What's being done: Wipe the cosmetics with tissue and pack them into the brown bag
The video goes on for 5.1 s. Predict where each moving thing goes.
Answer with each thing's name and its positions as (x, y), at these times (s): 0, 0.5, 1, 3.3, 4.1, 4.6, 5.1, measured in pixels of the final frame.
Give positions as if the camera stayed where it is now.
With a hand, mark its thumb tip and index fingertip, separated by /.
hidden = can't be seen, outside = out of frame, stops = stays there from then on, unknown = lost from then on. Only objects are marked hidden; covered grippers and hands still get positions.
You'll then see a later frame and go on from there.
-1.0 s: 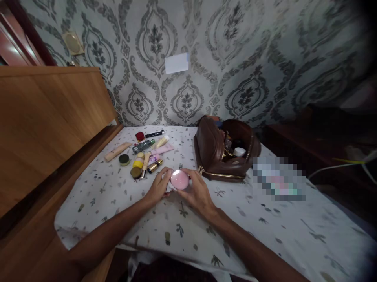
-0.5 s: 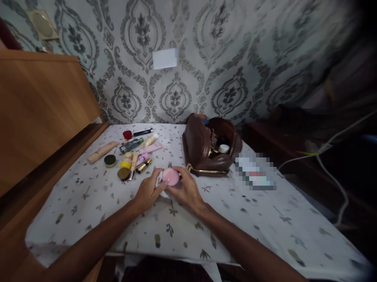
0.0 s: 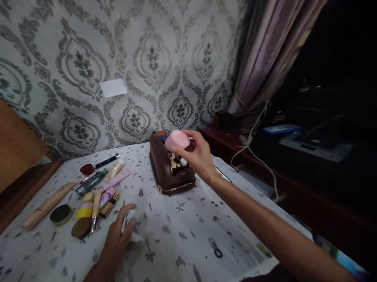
pink round jar: (178, 141) (169, 144) hidden hidden hidden hidden hidden
white tissue: (130, 225) (135, 229) (137, 227) (131, 219) (97, 183) (82, 167) (124, 222)
red jar with gold lid: (87, 169) (87, 169) (87, 169) (87, 169) (91, 169) (90, 165) (133, 212)
left hand: (134, 216)/(135, 207) (138, 214)/(138, 207) (141, 218)/(141, 209) (136, 218)/(139, 212) (91, 164)/(89, 162) (90, 167)/(87, 160) (134, 220)/(130, 205)
right hand: (171, 147)/(179, 134) (169, 150)/(169, 143) (165, 150)/(168, 147) (129, 230)/(129, 222) (124, 212)/(124, 210) (124, 211)/(125, 206) (129, 208)/(127, 211)

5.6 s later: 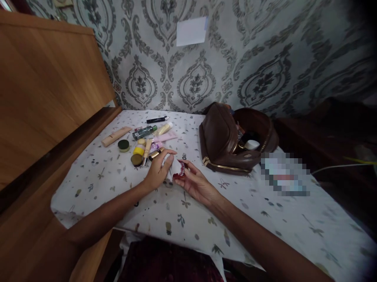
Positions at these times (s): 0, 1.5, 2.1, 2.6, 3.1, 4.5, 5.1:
white tissue: (168, 166) (168, 176) (178, 173) (187, 170) (178, 165) (172, 177) (174, 176)
red jar with gold lid: (179, 174) (181, 166) (184, 166) (188, 172) (184, 167) (181, 162) (184, 161)
left hand: (174, 155)/(177, 155) (178, 159)/(180, 165) unknown
right hand: (185, 169)/(180, 162) (177, 178)/(185, 164) (178, 178)/(184, 166) (177, 178)/(183, 175) (183, 174)/(184, 162) (186, 166)/(183, 166) (182, 169)/(183, 166)

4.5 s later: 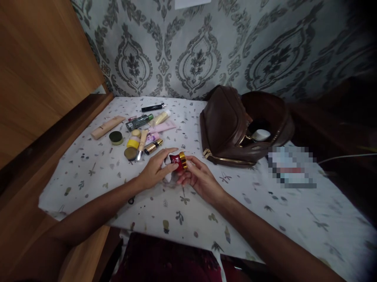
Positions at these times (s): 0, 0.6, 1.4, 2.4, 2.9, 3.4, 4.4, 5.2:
white tissue: (169, 174) (171, 172) (175, 165) (178, 173) (179, 178) (181, 180) stops
red jar with gold lid: (178, 162) (181, 161) (195, 165) (307, 91) (255, 115) (252, 118) (252, 118) (260, 118)
left hand: (177, 164)/(179, 150) (178, 166)/(179, 151) (172, 166)/(175, 156) (175, 171)/(177, 169) (181, 173)/(178, 171) (184, 174)/(180, 173) (186, 174)/(182, 174) (183, 172)/(181, 178)
right hand: (185, 162)/(182, 161) (181, 165)/(181, 161) (188, 172)/(189, 157) (283, 104)/(304, 82) (251, 123)/(254, 116) (251, 127)/(253, 123) (250, 125)/(249, 116) (194, 170)/(196, 177)

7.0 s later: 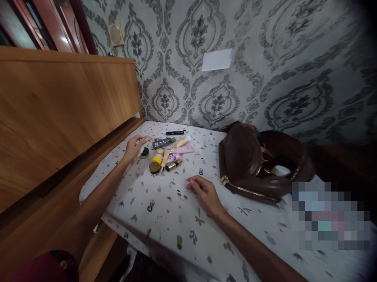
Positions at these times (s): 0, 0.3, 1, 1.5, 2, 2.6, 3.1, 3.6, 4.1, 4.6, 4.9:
white tissue: (141, 150) (147, 154) (162, 165) (176, 174) (187, 176) (184, 178) (182, 175) (189, 178) (186, 176) (183, 179) hidden
gold and black bottle: (174, 164) (174, 164) (176, 167) (188, 178) (192, 181) (189, 181) (189, 181) (192, 182) (192, 180) (193, 177) (190, 184)
left hand: (144, 139)/(144, 142) (152, 144)/(151, 150) (175, 169)/(170, 166) (186, 179)/(184, 166) (186, 177)/(183, 178) (190, 185)/(184, 180) (185, 175)/(179, 178) (191, 184)/(185, 183) (190, 183)/(189, 176) (190, 185)/(186, 180) (190, 183)/(190, 173)
right hand: (189, 179)/(186, 182) (189, 179)/(186, 182) (191, 179)/(189, 178) (195, 176)/(193, 178) (192, 179)/(193, 179) (193, 180)/(193, 178) (190, 182)/(191, 182) (194, 180)/(192, 179) (193, 179)/(196, 184) (191, 180)/(191, 178) (190, 182)/(190, 182)

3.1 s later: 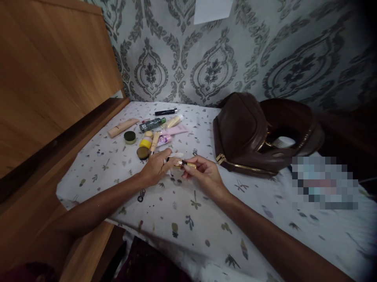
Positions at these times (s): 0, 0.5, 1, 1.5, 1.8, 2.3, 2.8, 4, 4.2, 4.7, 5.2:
white tissue: (174, 158) (182, 161) (179, 160) (175, 163) hidden hidden hidden (260, 179) (262, 178) (265, 179) (256, 182)
gold and black bottle: (182, 164) (187, 165) (186, 162) (187, 158) (186, 167) (182, 176) (197, 160) outside (357, 120) (317, 129) (291, 138)
left hand: (177, 158)/(171, 163) (184, 167)/(178, 167) (183, 166)/(182, 159) (184, 168)/(178, 164) (183, 167)/(183, 155) (179, 151)/(171, 164) (188, 163)/(187, 159) (260, 175)/(279, 155) (253, 177)/(281, 162) (252, 178)/(284, 160) (247, 179)/(281, 159)
right hand: (183, 166)/(184, 165) (188, 163)/(185, 162) (187, 162)/(190, 167) (185, 164)/(185, 160) (184, 166)/(183, 165) (178, 177)/(175, 172) (185, 166)/(189, 164) outside (364, 123)/(366, 116) (293, 140)/(301, 137) (277, 149)/(278, 147)

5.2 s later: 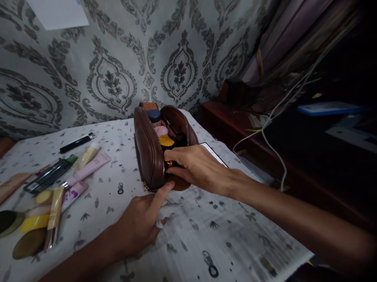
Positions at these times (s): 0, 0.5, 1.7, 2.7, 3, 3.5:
white tissue: (161, 222) (160, 221) (156, 217) (93, 244) hidden hidden
left hand: (159, 213)/(174, 182) (161, 211)/(173, 180) (158, 207)/(168, 177) (102, 236)/(114, 213) (18, 215)/(33, 199) (39, 214)/(35, 201)
right hand: (171, 168)/(169, 168) (172, 170)/(171, 173) (173, 167)/(173, 173) (125, 234)/(115, 241) (79, 238)/(91, 246) (71, 251)/(82, 256)

